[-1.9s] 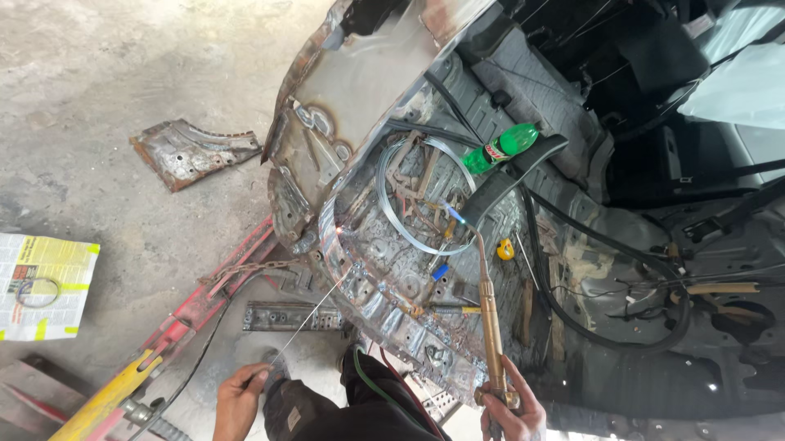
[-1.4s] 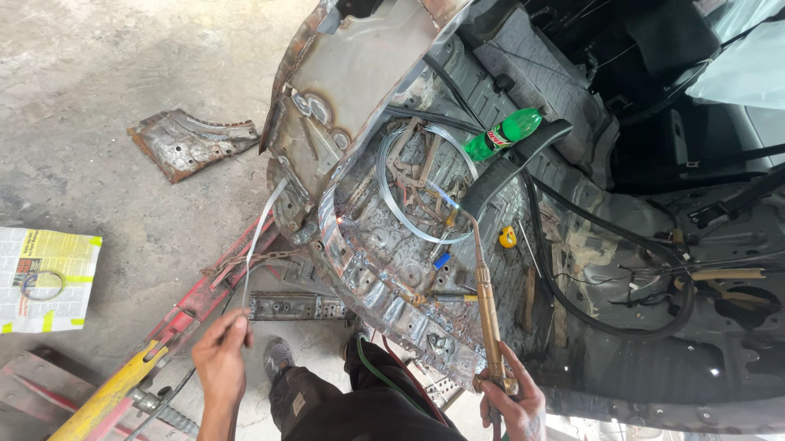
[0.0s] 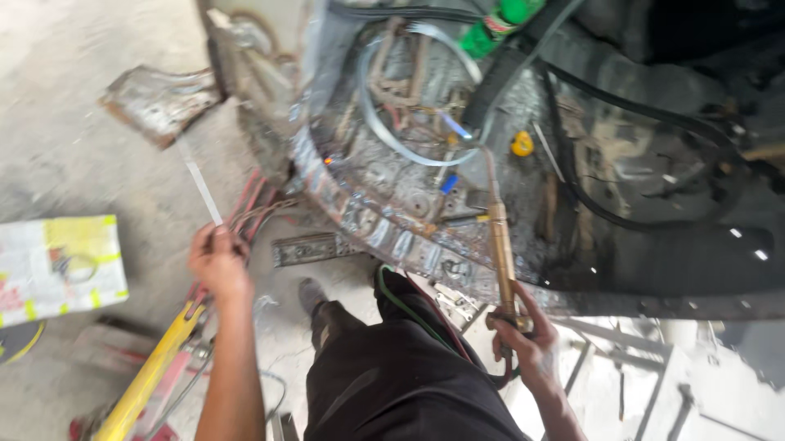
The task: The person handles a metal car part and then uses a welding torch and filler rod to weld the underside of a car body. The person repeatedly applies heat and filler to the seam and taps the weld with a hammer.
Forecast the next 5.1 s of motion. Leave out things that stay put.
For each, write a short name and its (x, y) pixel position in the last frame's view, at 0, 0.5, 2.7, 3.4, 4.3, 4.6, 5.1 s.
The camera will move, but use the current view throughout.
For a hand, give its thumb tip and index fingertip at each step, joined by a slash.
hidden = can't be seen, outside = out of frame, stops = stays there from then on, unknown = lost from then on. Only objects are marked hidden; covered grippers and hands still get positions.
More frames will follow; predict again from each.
brass gas welding torch: (500, 245) (505, 239) (505, 233) (533, 249) (525, 253) (536, 262) (526, 253)
thin metal filler wire: (202, 190) (184, 196) hidden (641, 384) (591, 375) (411, 258) (304, 327)
left hand: (217, 203)/(216, 201) (189, 209)/(194, 205) (421, 196)/(421, 187) (596, 362)/(590, 359) (513, 356)/(518, 350) (348, 298)/(354, 293) (295, 337)/(301, 328)
right hand: (499, 326)/(515, 284) (509, 317)/(522, 276) (488, 319)/(504, 276) (494, 332)/(520, 295) (492, 329)/(515, 292) (505, 332)/(529, 300) (517, 339)/(535, 299)

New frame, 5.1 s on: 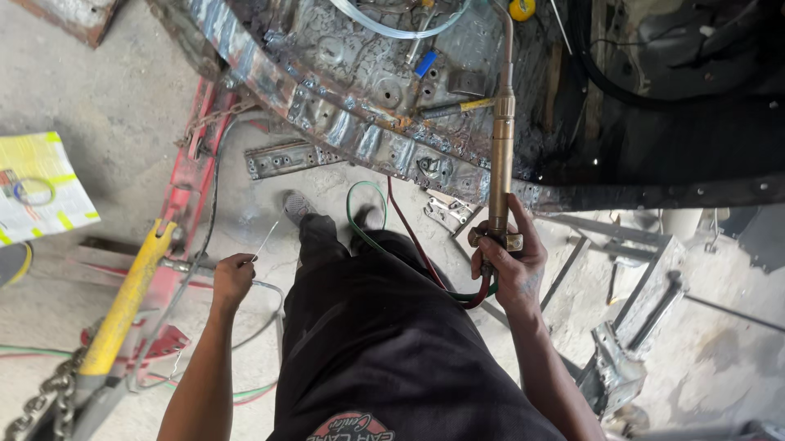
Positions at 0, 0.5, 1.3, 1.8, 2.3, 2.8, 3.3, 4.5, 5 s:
brass gas welding torch: (502, 141) (566, 195) (615, 237) (595, 231) (560, 206) (544, 130) (535, 109) (509, 103) (442, 82)
thin metal filler wire: (266, 239) (311, 253) (390, 178) (324, 245) (292, 255) (272, 223) (258, 198) (301, 206) (260, 128)
left hand: (256, 249)/(263, 240) (307, 268)/(312, 260) (382, 199)/(389, 201) (320, 283)/(325, 279) (287, 292)/(291, 286) (257, 264)/(264, 259) (237, 241)/(246, 235) (291, 256)/(295, 254) (257, 165)/(260, 162)
right hand: (485, 240)/(510, 195) (558, 291)/(577, 244) (603, 337)/(622, 289) (581, 329)/(600, 281) (553, 306)/(570, 260) (530, 250)/(554, 197) (529, 239)/(555, 180) (551, 206)/(549, 152) (494, 159)/(485, 113)

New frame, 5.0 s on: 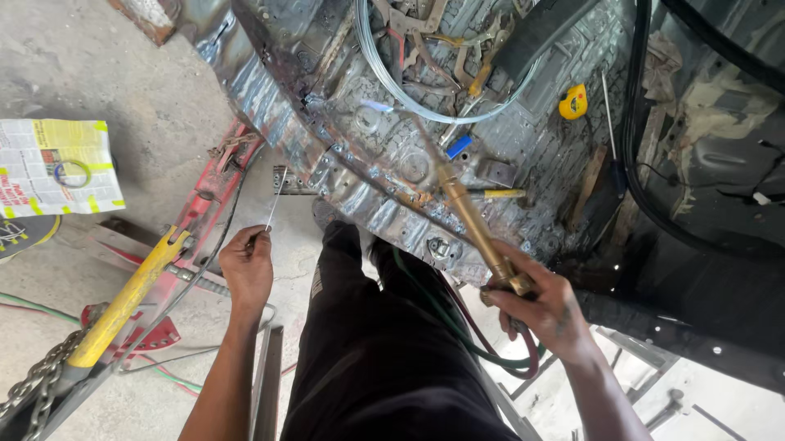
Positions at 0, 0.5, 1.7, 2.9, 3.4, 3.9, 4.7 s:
brass gas welding torch: (460, 202) (398, 151) (404, 132) stops
thin metal filler wire: (277, 194) (284, 164) stops
left hand: (265, 230)/(270, 226) (273, 225)/(278, 220) (275, 217)/(281, 214) (268, 219)/(274, 215) stops
right hand: (492, 297)/(496, 243) (433, 214)/(428, 176) (462, 166)/(444, 150) (461, 168)/(443, 154) (463, 171)/(446, 154) (465, 169)/(447, 155) (462, 186)/(448, 158)

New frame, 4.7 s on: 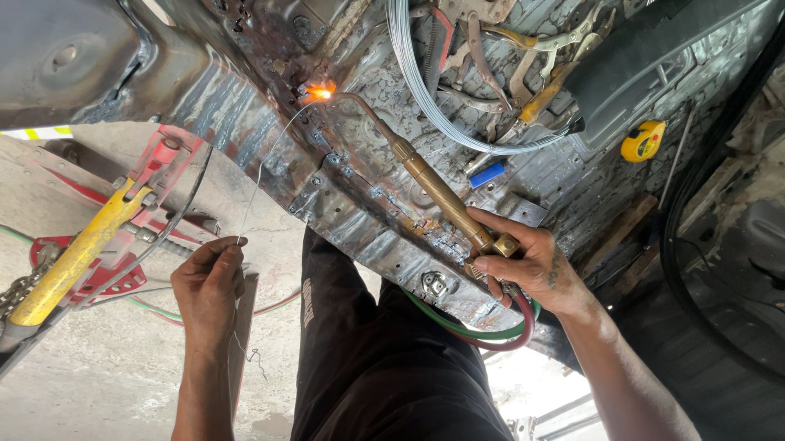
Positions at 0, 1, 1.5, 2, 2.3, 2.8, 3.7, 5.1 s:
right hand: (480, 264)/(471, 214) (490, 246)/(470, 213) stops

